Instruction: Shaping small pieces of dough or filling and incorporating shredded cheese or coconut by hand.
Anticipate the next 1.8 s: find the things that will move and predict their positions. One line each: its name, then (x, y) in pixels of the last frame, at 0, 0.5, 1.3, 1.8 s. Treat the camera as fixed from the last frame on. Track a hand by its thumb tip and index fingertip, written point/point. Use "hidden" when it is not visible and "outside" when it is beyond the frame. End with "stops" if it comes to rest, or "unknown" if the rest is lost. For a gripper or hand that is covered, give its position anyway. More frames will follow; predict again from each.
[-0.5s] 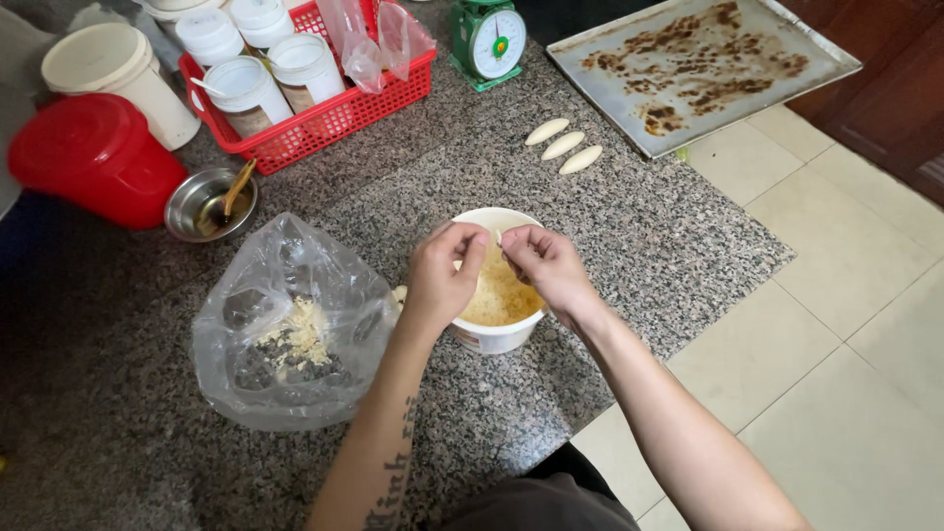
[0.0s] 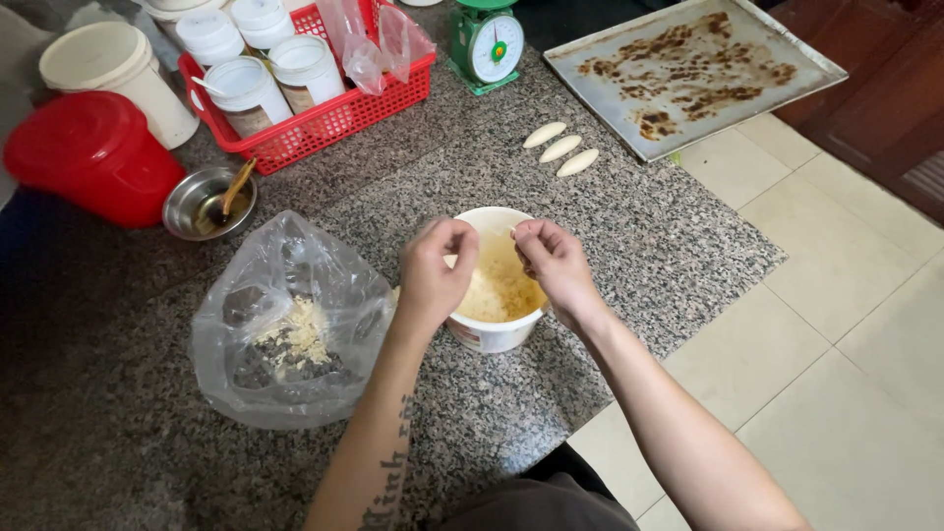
small pale dough piece: (513, 233) (510, 241) (517, 233) (525, 253)
left hand: (475, 235)/(475, 237) (486, 240)/(485, 232) (496, 250)/(491, 232) (494, 245)/(498, 235)
right hand: (519, 232)/(512, 237) (516, 234)/(510, 243) (523, 228)/(521, 233) (543, 215)/(512, 221)

